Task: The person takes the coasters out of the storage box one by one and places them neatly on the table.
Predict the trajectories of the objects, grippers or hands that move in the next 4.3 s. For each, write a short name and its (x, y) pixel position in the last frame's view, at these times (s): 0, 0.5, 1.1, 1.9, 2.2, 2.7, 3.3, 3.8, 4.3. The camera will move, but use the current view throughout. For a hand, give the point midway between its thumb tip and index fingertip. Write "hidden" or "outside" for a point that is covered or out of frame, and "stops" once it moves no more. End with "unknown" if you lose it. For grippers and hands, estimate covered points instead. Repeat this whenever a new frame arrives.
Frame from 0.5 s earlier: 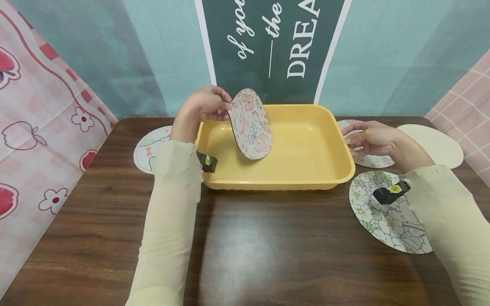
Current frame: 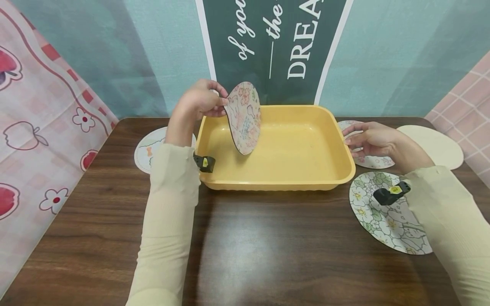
pink floral rabbit coaster: (244, 117) (236, 117) (229, 114) (212, 100) (204, 94) (187, 86) (160, 111) (155, 130) (152, 135)
left hand: (231, 98) (222, 98) (213, 96) (191, 83) (181, 77) (161, 68) (124, 96) (119, 118) (119, 122)
right hand: (349, 139) (349, 140) (349, 140) (350, 137) (349, 135) (348, 128) (347, 140) stops

